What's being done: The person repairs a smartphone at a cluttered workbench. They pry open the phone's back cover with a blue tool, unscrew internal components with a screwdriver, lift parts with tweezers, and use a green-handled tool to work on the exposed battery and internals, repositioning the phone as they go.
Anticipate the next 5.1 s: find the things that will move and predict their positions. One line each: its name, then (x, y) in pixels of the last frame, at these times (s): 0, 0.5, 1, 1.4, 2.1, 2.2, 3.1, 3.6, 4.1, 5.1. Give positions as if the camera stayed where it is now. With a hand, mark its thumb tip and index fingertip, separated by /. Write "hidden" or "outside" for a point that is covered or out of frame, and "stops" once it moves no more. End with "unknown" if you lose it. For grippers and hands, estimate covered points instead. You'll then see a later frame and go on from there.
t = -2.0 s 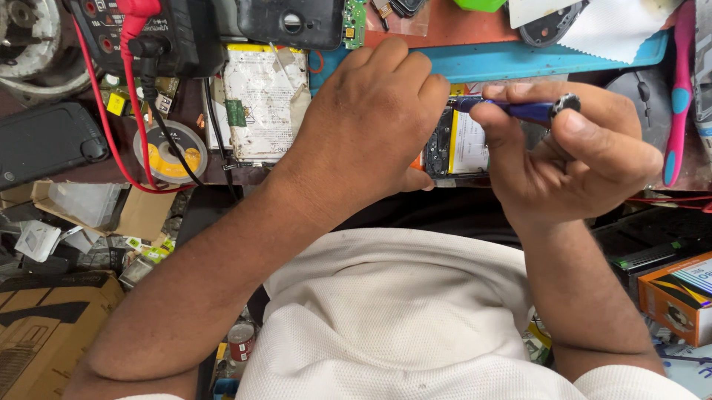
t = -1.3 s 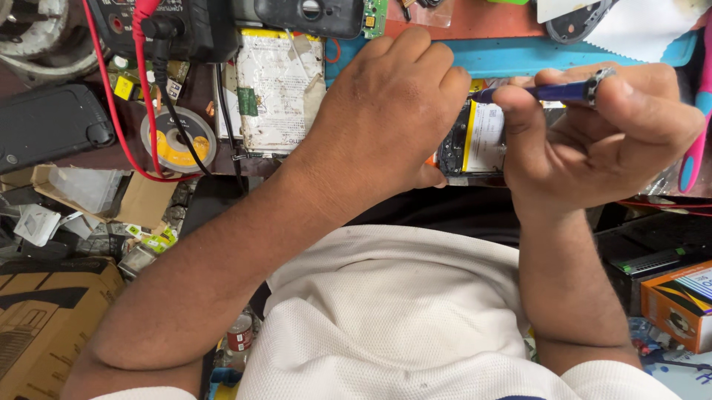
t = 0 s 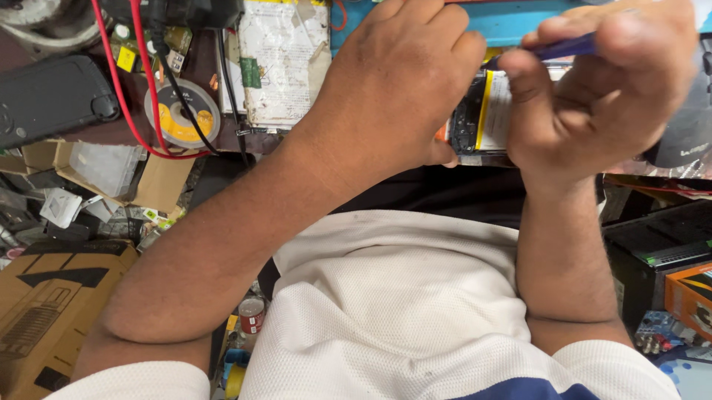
blue precision screwdriver: (563, 49) (549, 53) (568, 74) (565, 74) (583, 55) (592, 54) (685, 59) (677, 61) (691, 58) (567, 97)
opened smartphone with exposed battery: (501, 111) (505, 113) (510, 115) (508, 116) (529, 109) (530, 108) (538, 111) (538, 111) (538, 111) (502, 122)
left hand: (447, 148)/(457, 74) (455, 151)/(468, 60) (449, 152)/(461, 66) (448, 152)/(457, 72) (450, 153)/(456, 72) (450, 156)/(456, 71) (457, 64)/(457, 60) (427, 23)/(433, 14) outside (460, 168)/(459, 61)
right hand: (501, 49)/(605, 30) (510, 61)/(607, 36) (533, 62)/(610, 37) (549, 63)/(604, 43) (588, 64)/(596, 45) (598, 63)/(597, 45) (675, 64)/outside (677, 61)/outside (670, 57)/outside (507, 92)/(618, 76)

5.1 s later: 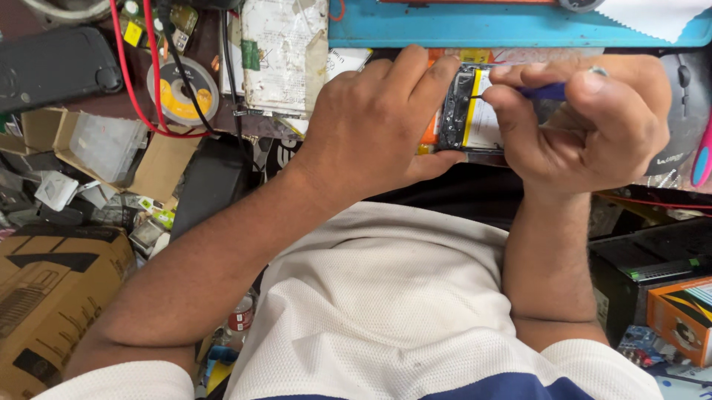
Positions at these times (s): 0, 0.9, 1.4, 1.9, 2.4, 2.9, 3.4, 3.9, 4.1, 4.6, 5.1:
blue precision screwdriver: (545, 92) (543, 98) (537, 88) (535, 90) (545, 69) (557, 95) (557, 79) (588, 70) (595, 62) stops
opened smartphone with exposed battery: (489, 120) (490, 122) (488, 115) (482, 117) (506, 108) (503, 113) (518, 110) (532, 115) stops
left hand: (448, 162)/(449, 57) (447, 162)/(447, 51) (450, 157)/(444, 56) (448, 157)/(443, 59) (451, 155)/(448, 58) (451, 157)/(450, 55) (455, 163)/(454, 52) (449, 103)/(444, 105) (453, 89)/(450, 93) outside outside
right hand: (492, 87)/(588, 71) (483, 103)/(591, 81) (495, 103)/(586, 69) (511, 91)/(577, 72) (528, 92)/(575, 73) (545, 99)/(570, 80) (613, 88)/(580, 69) (641, 57)/(666, 40) (632, 51)/(684, 31) (616, 47)/outside (617, 46)/outside

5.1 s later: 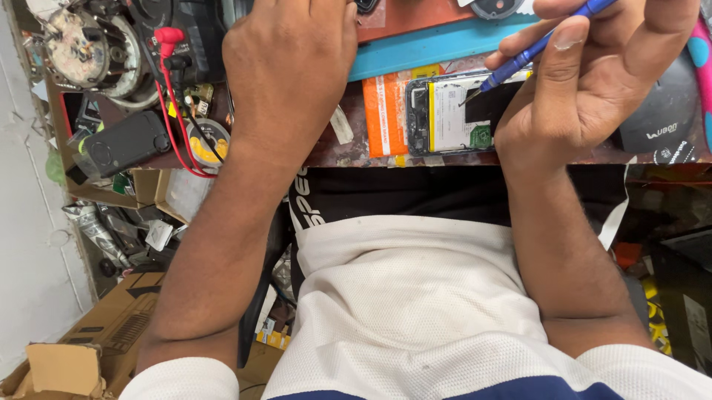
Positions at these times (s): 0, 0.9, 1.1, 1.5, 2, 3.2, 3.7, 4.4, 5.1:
blue precision screwdriver: (543, 44) (447, 103) (445, 108) (439, 103) (461, 110) (506, 76) (550, 67) (494, 86) (454, 114)
opened smartphone with exposed battery: (489, 109) (489, 109) (489, 109) (456, 117) (443, 95) (453, 108) (465, 106) (451, 116) (435, 112)
left hand: (346, 9)/(329, 6) (363, 77)/(364, 66) (414, 161)/(405, 89) (428, 165)/(407, 81) (429, 150)/(403, 73) (429, 150)/(406, 80) (419, 119)/(398, 122) (413, 126)/(392, 125) (414, 124)/(397, 127)
right hand: (565, 27)/outside (437, 104)/(462, 74) (425, 113)/(450, 89) (425, 119)/(432, 113) (448, 106)/(452, 92) (539, 69)/(519, 62) (606, 58)/(567, 54) (485, 94)/(497, 74) (426, 128)/(441, 100)

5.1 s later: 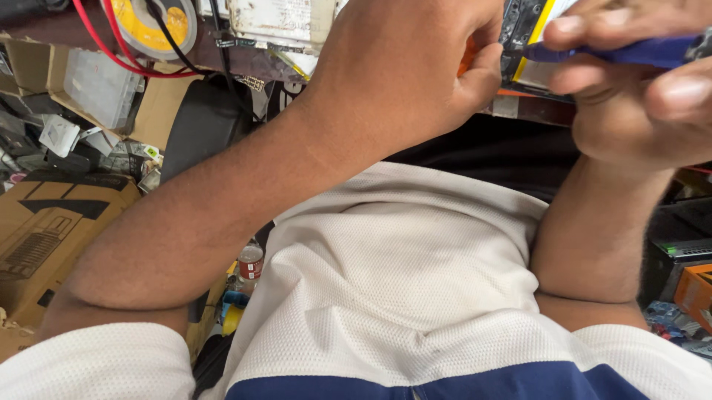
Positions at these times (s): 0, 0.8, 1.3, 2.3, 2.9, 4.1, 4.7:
blue precision screwdriver: (617, 52) (619, 25) (633, 49) (617, 55) (622, 67) (627, 61) (632, 57)
opened smartphone with exposed battery: (545, 40) (563, 64) (557, 64) (554, 61) (545, 79) (515, 54) (524, 64)
left hand: (497, 53)/(470, 53) (500, 50)/(478, 43) (498, 50)/(478, 44) (500, 51)/(476, 48) (496, 50)/(475, 48) (495, 53)/(480, 42) (499, 51)/(483, 37)
right hand: (537, 65)/(622, 22) (634, 65)/(606, 18) (642, 46)/(595, 12) (605, 58)/(579, 27) (593, 60)/(581, 26) (595, 53)/(602, 20) (588, 53)/(610, 16)

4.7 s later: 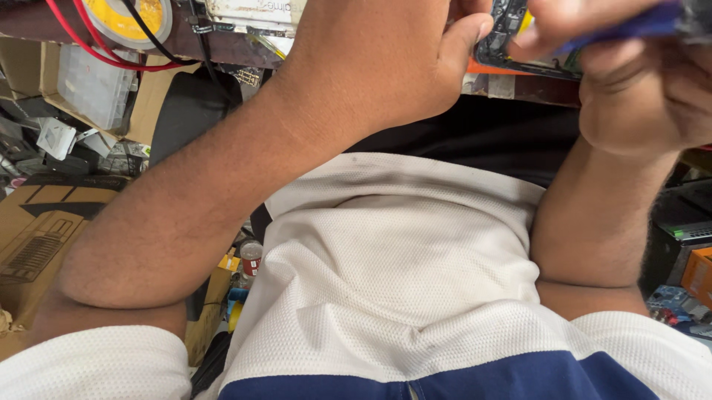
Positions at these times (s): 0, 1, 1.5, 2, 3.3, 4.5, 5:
blue precision screwdriver: (629, 27) outside hidden hidden hidden hidden hidden
opened smartphone with exposed battery: (514, 40) (618, 12) (618, 12) (618, 12) outside outside (570, 8)
left hand: (487, 27)/(470, 13) (467, 26)/(452, 26) (460, 28)/(445, 28) (463, 28)/(450, 25) (474, 23)/(453, 21) stops

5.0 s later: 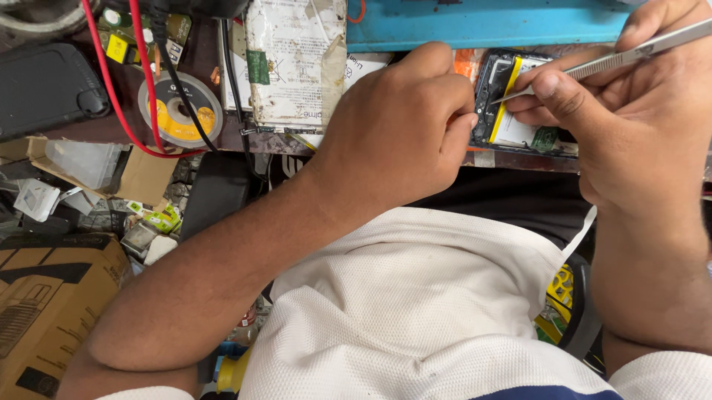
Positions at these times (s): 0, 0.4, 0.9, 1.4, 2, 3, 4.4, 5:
opened smartphone with exposed battery: (538, 113) (571, 91) (569, 90) (538, 114) (532, 113) (531, 118) (565, 111) (568, 115)
metal tweezers: (607, 62) (609, 137) (605, 129) (598, 62) (599, 67) (578, 55) hidden (590, 227)
left hand: (468, 120)/(450, 119) (474, 131)/(453, 118) (474, 133)/(449, 123) (472, 132)/(449, 125) (472, 130)/(448, 125) (472, 130)/(447, 125) (489, 271)/(477, 268) (484, 154)/(483, 121)
right hand: (558, 81)/(624, 52) (523, 125)/(612, 116) (527, 122)/(610, 115) (543, 85)/(593, 62) (546, 91)/(600, 57) (534, 71)/(587, 35) outside (508, 182)/(548, 191)

